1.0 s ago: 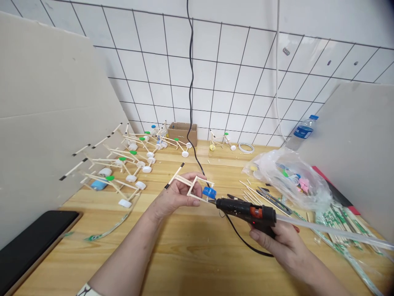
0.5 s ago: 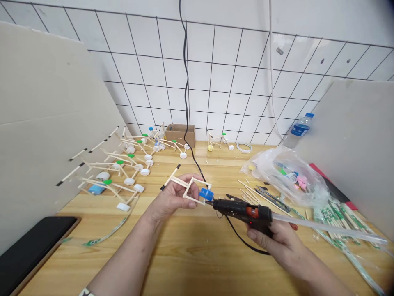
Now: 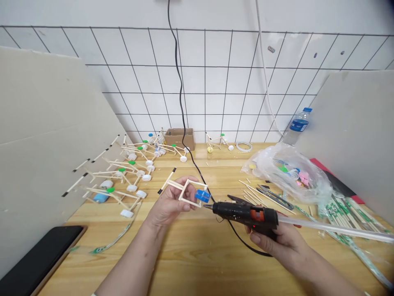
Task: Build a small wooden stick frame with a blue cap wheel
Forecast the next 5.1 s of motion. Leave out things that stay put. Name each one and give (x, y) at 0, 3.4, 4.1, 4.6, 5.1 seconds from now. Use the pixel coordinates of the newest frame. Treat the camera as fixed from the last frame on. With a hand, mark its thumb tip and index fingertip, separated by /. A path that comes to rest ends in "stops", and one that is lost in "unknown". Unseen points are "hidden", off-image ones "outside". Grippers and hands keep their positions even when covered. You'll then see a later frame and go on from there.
black hot glue gun: (251, 216) hidden (254, 217) (267, 207) (259, 209)
left hand: (191, 210)/(197, 182) (201, 213)/(204, 185) (198, 208)/(200, 182) (192, 209)/(197, 182) (199, 217)/(203, 187)

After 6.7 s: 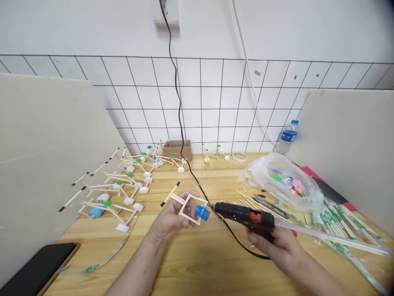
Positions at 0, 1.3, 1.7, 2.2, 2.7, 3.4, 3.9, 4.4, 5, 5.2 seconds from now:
wooden stick frame with blue cap wheel: (187, 204) (185, 204) (186, 203) (187, 204) (190, 212) (192, 216) (197, 220) (202, 227) (205, 231) (204, 232)
black hot glue gun: (250, 218) (252, 205) (248, 194) (223, 163) (215, 166) (213, 170) stops
left hand: (189, 226)/(197, 197) (188, 226)/(196, 197) (192, 224)/(198, 198) (195, 225)/(199, 196) (196, 235)/(201, 206) (198, 239)/(203, 210) (202, 243)/(208, 214) (205, 257)/(214, 226) (207, 260)/(217, 232) (207, 261)/(218, 232)
right hand: (250, 237)/(244, 232) (252, 224)/(246, 221) (249, 212)/(244, 212) (222, 168)/(221, 170) (214, 166)/(215, 165) (217, 175)/(216, 175) (226, 219)/(224, 212) (223, 222)/(223, 227) (219, 234)/(222, 237) (218, 234)/(222, 238)

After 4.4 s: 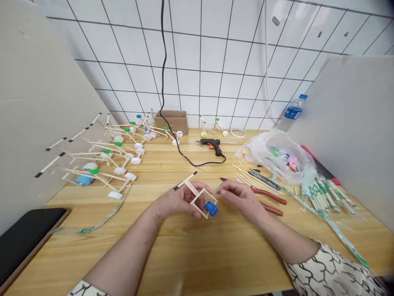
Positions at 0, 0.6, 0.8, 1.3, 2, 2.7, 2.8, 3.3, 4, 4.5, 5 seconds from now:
wooden stick frame with blue cap wheel: (198, 196) (201, 199) (201, 200) (202, 200) (203, 196) (206, 191) (206, 190) (207, 190) (207, 191) (207, 193) (207, 195)
left hand: (201, 220)/(211, 195) (204, 223)/(214, 200) (203, 224)/(214, 200) (204, 224)/(215, 200) (205, 219)/(215, 194) (205, 209)/(210, 190) (205, 208)/(209, 189) (205, 204)/(204, 186) (207, 197)/(202, 189) (207, 194)/(202, 190) (207, 195)/(203, 193)
right hand: (220, 191)/(220, 196) (216, 202)/(219, 204) (215, 201)/(218, 205) (214, 202)/(218, 205) (215, 202)/(218, 205) (215, 200)/(219, 203) (215, 201)/(219, 203) (214, 202)/(219, 204) (213, 203)/(217, 206) (214, 202)/(217, 207) (215, 203)/(219, 208)

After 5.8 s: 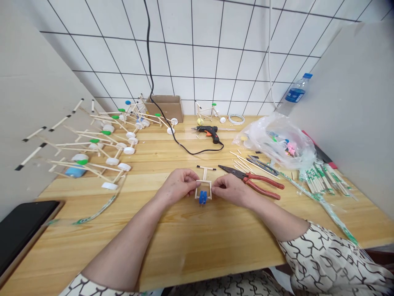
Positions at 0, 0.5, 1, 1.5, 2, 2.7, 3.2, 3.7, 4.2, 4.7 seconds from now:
left hand: (204, 183)/(200, 183) (204, 184)/(200, 184) (204, 185)/(201, 185) (204, 185)/(201, 185) (204, 185)/(200, 185) (206, 185)/(201, 184) (206, 189)/(199, 181) (206, 193)/(200, 181) (209, 193)/(201, 183) (209, 193)/(201, 184)

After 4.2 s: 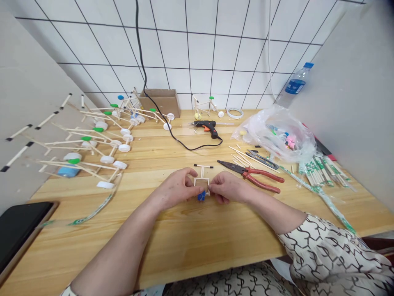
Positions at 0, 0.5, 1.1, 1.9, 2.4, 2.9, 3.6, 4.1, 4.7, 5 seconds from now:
left hand: (208, 189)/(200, 179) (209, 189)/(200, 180) (208, 190)/(200, 180) (208, 190)/(200, 180) (207, 189)/(200, 180) (207, 188)/(201, 179) (199, 186)/(198, 179) (198, 187)/(198, 180) stops

